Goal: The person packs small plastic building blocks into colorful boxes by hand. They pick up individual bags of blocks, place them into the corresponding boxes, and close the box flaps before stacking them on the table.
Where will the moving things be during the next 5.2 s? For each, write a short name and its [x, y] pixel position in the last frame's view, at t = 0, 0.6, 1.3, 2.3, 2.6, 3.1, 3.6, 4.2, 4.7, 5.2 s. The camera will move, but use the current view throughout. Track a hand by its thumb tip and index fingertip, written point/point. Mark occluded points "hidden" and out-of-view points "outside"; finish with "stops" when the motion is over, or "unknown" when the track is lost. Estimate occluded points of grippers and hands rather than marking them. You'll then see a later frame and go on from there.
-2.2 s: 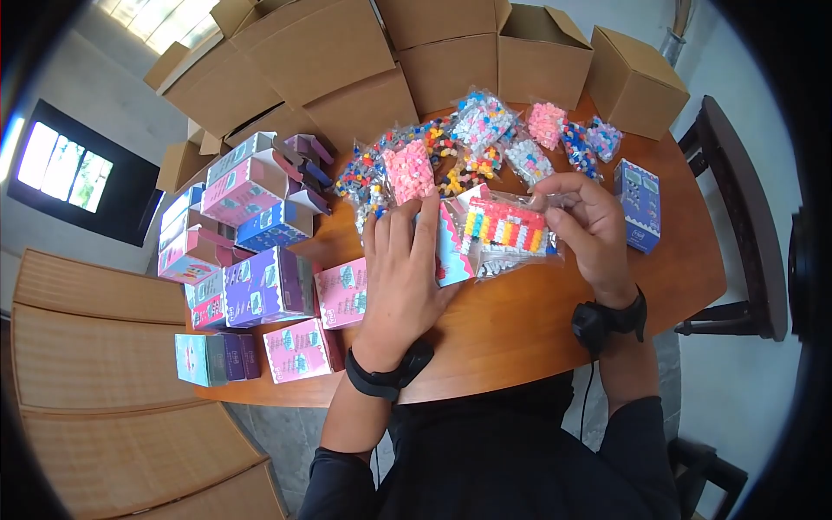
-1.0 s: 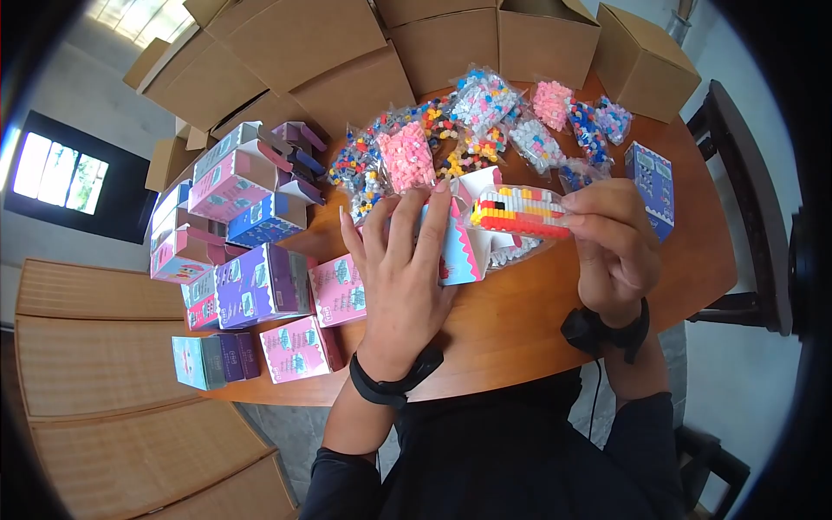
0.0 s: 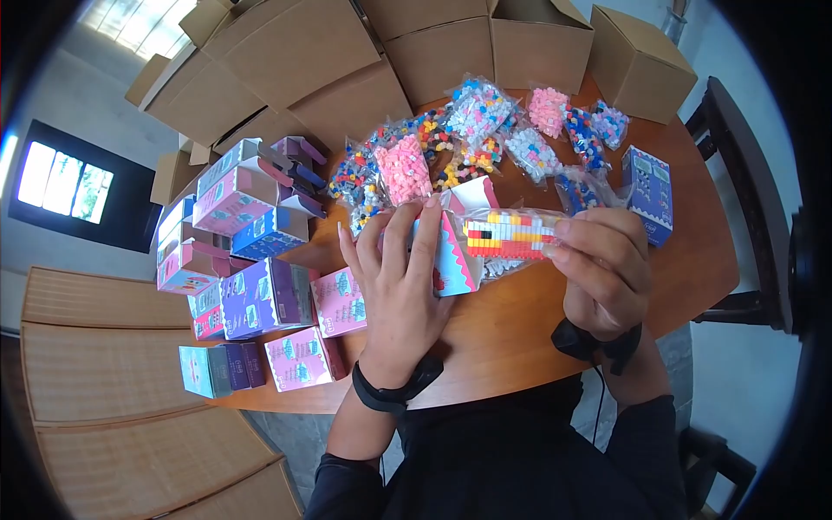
blue and pink cartoon cat box: [446, 255] [443, 252] [448, 262] [457, 267] [466, 274] [482, 291] [472, 262] [471, 275] [469, 271] [475, 253]
clear bag of striped joined blocks: [511, 235] [508, 245] [506, 264] hidden hidden hidden [472, 274] hidden hidden hidden
left hand: [458, 277]/[438, 200] [449, 272]/[428, 200] [455, 281]/[467, 213] [475, 285]/[477, 218] [480, 298]/[486, 223] [493, 314]/[497, 233] [503, 307]/[424, 216] [508, 301]/[433, 234] [506, 306]/[435, 233] [486, 298]/[451, 218]
right hand: [553, 252]/[560, 256] [569, 247]/[553, 237] [540, 247]/[518, 241] [505, 272]/[489, 250] [499, 264]/[494, 242] [518, 258]/[524, 246] [519, 302]/[495, 197] [501, 343]/[467, 273] [487, 318]/[474, 244] [507, 259]/[520, 238]

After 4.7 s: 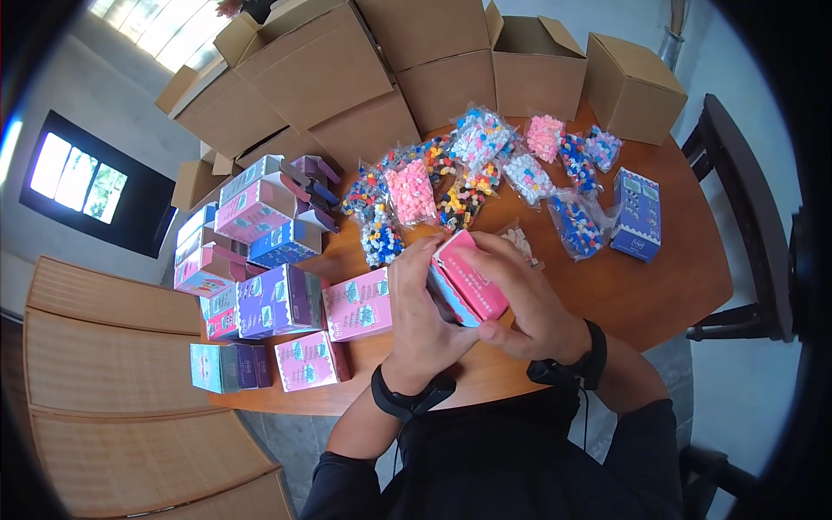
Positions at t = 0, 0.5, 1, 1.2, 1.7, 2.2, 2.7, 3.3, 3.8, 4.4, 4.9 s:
blue and pink cartoon cat box: [465, 279] [470, 265] [463, 318] [422, 396] [303, 373] [294, 360] stops
clear bag of mostly white blocks: [517, 243] [498, 256] [486, 265] [482, 267] [492, 258] [483, 267] [483, 265] [488, 260] [498, 259] stops
left hand: [498, 311]/[435, 244] [480, 304]/[449, 232] [474, 356]/[463, 301] [451, 413]/[409, 386] [301, 403]/[313, 367] [333, 396]/[308, 368] [319, 370]/[299, 361] [313, 357]/[291, 344] [310, 371]/[305, 367] [398, 332]/[395, 329] [423, 227]/[420, 229]
right hand: [478, 317]/[467, 252] [499, 269]/[510, 250] [486, 261]/[481, 278] [475, 272]/[476, 284] [465, 296]/[482, 293] [484, 267]/[478, 263] [483, 264]/[479, 261] [479, 278]/[478, 273] [563, 183]/[561, 189] [520, 223]/[518, 204] [520, 241]/[515, 219]

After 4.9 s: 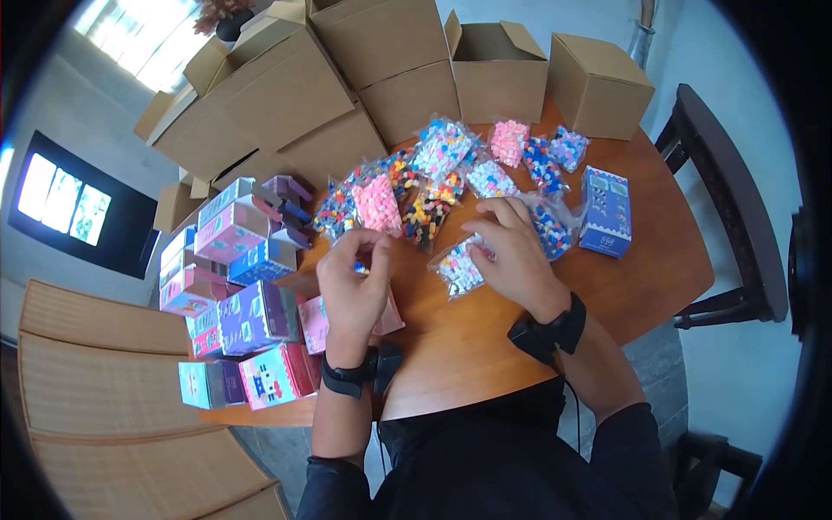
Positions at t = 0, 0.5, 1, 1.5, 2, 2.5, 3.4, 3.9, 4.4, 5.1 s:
clear bag of loose yellow, red and white blocks: [446, 188] [446, 188] [439, 192] [448, 170] [405, 229] [405, 263] [397, 226] [402, 228] [411, 262] [412, 264]
left hand: [384, 241]/[382, 244] [356, 247]/[355, 254] [372, 254]/[369, 254] [365, 252]/[355, 240] [368, 247]/[372, 232] [385, 258]/[385, 258] [372, 243]/[375, 225] [388, 252]/[375, 223] [397, 263]/[397, 242] [405, 262]/[397, 250]
right hand: [482, 248]/[475, 227] [459, 245]/[469, 201] [457, 201]/[445, 184] [468, 168]/[457, 164] [430, 226]/[413, 201] [404, 253]/[398, 228] [425, 200]/[424, 192] [432, 212]/[435, 216] [419, 250]/[424, 239] [413, 252]/[404, 229]

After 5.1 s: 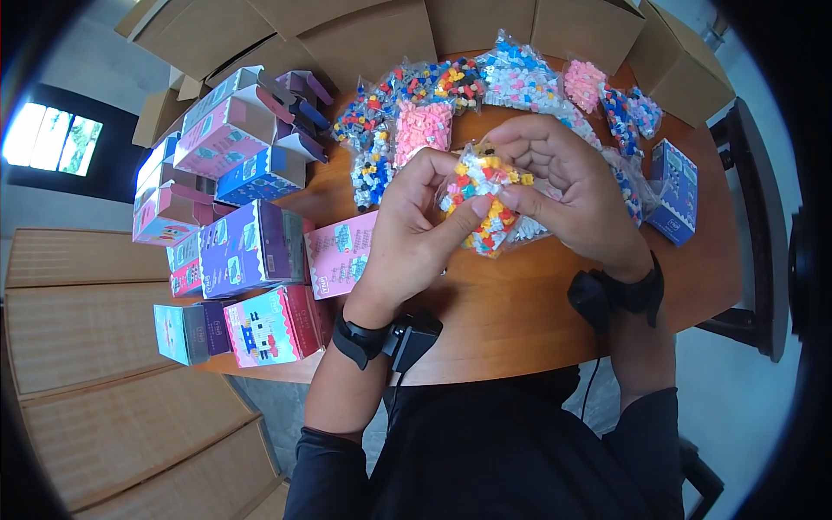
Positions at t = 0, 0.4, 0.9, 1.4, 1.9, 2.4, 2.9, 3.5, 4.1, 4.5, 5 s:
clear bag of loose yellow, red and white blocks: [484, 199] [475, 196] [486, 214] [482, 188] [475, 201] [472, 204] [479, 214] [474, 213] [470, 193] [465, 195] [463, 195]
left hand: [486, 196]/[475, 176] [467, 177]/[468, 174] [478, 183]/[479, 185] [464, 173]/[464, 155] [438, 168]/[457, 164] [421, 160]/[443, 159] [431, 172]/[443, 178] [444, 176]/[446, 178] [470, 185]/[465, 154] [477, 194]/[463, 156] [472, 191]/[469, 172]
right hand: [506, 184]/[497, 148] [506, 185]/[509, 173] [507, 193]/[516, 148] [507, 173]/[504, 147] [505, 172]/[505, 153] [529, 185]/[532, 166] [521, 173]/[521, 173] [507, 173]/[507, 173] [533, 150]/[531, 140] [502, 183]/[501, 173] [494, 186]/[490, 174]

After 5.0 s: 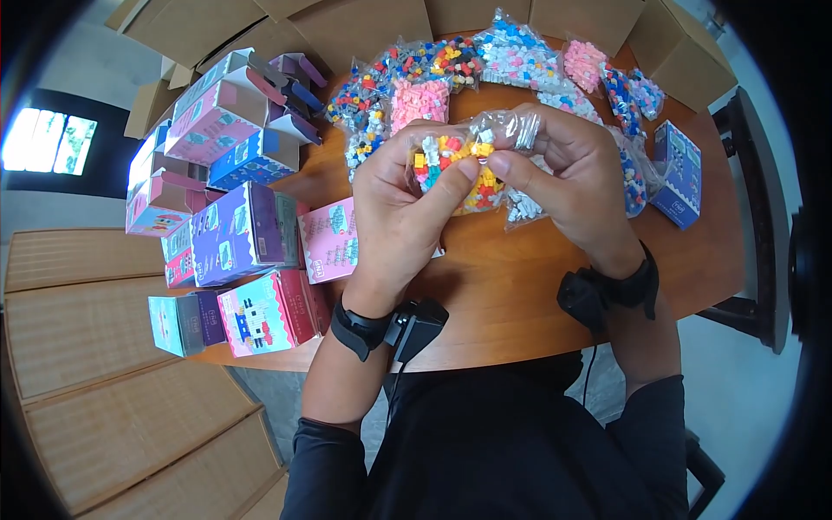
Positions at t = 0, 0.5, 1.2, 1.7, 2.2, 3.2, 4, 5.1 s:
left hand: [472, 163]/[468, 143] [473, 166]/[468, 148] [469, 161]/[463, 140] [463, 170]/[452, 155] [463, 170]/[450, 157] [470, 170]/[456, 145] [470, 167]/[458, 144] [469, 175]/[464, 153]

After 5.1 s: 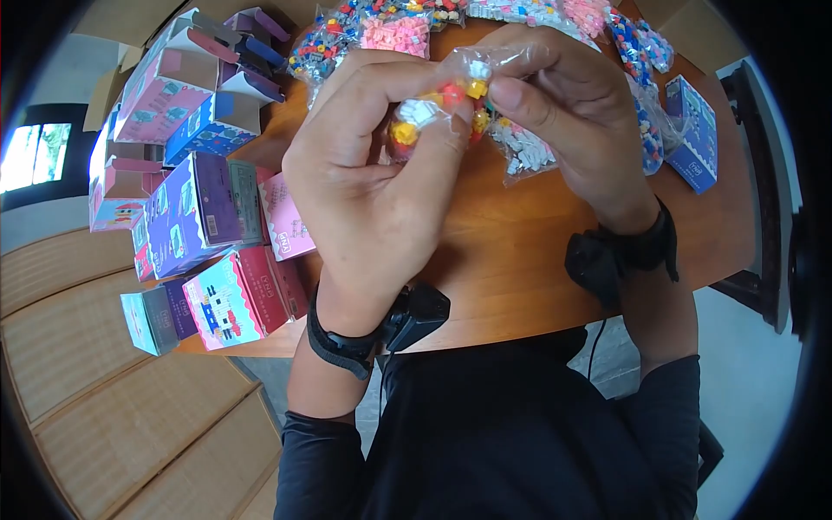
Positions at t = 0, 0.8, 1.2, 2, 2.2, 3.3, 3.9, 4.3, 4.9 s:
clear bag of loose yellow, red and white blocks: [439, 113] [448, 118] [454, 113] [472, 121] [473, 125] [473, 123] [482, 123] [482, 127] [450, 119]
left hand: [458, 108]/[450, 78] [473, 115]/[465, 81] [464, 110]/[442, 78] [475, 113]/[450, 73] [481, 115]/[448, 78] [479, 115]/[446, 80] [488, 109]/[440, 77] [486, 115]/[433, 83] [457, 108]/[387, 84]
right hand: [504, 85]/[479, 74] [514, 87]/[495, 74] [507, 92]/[490, 76] [505, 89]/[504, 95] [508, 93]/[508, 102] [501, 95]/[506, 106] [523, 102]/[528, 109] [527, 105]/[540, 107] [497, 99]/[506, 90]

